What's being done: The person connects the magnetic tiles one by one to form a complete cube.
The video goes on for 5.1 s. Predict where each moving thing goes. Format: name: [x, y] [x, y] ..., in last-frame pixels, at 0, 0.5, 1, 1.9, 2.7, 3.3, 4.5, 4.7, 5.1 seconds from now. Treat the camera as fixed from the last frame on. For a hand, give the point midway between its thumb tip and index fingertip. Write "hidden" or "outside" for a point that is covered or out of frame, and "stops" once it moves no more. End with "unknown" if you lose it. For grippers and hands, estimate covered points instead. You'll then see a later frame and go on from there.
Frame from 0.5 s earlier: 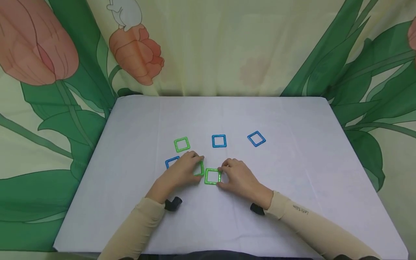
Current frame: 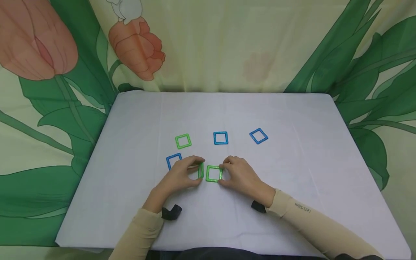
blue square magnetic tile: [259, 136] [259, 136] [259, 136] [259, 136] [257, 136] [254, 138] [219, 157] [216, 158] [214, 160]
right hand: [222, 175] [221, 175] [221, 175] [231, 152] [258, 135] [256, 138] [218, 157] [215, 158] [212, 160]

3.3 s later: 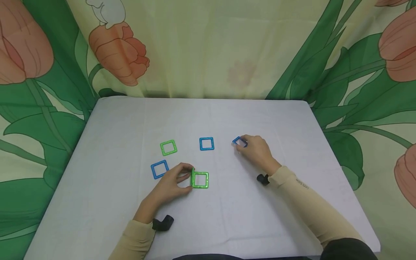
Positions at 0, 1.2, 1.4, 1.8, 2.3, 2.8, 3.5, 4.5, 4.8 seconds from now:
blue square magnetic tile: [240, 142] [205, 162] [203, 163] [201, 165] stops
blue square magnetic tile: [207, 144] [207, 144] [207, 144] [207, 144] [207, 144] [207, 144] [206, 143] [218, 157] [216, 164]
right hand: [242, 142] [205, 163] [201, 163] [199, 166] [198, 166] [198, 166] [210, 149] [222, 163] [220, 169]

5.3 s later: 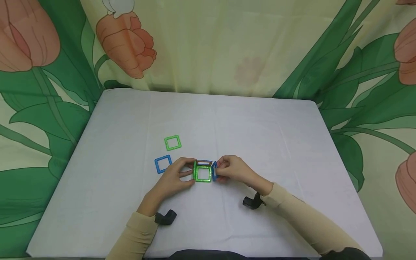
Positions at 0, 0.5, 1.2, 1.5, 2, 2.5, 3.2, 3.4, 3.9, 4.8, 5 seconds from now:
blue square magnetic tile: [163, 164] [163, 164] [163, 164] [165, 163] [168, 187] [198, 185] [203, 181] stops
left hand: [198, 173] [198, 172] [190, 167] [165, 160] [171, 181] [199, 189] [205, 182] [206, 180] [206, 180] [203, 176] [189, 162]

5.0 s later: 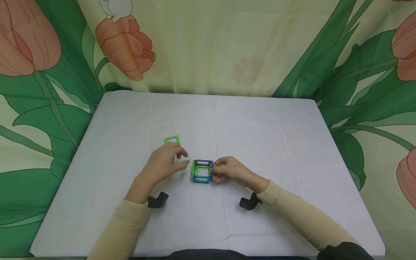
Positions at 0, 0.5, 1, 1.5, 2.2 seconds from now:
green square magnetic tile: [172, 142] [172, 142] [172, 142] [174, 144] [201, 161]
left hand: [188, 162] [162, 147] [169, 144] [170, 146] [195, 161]

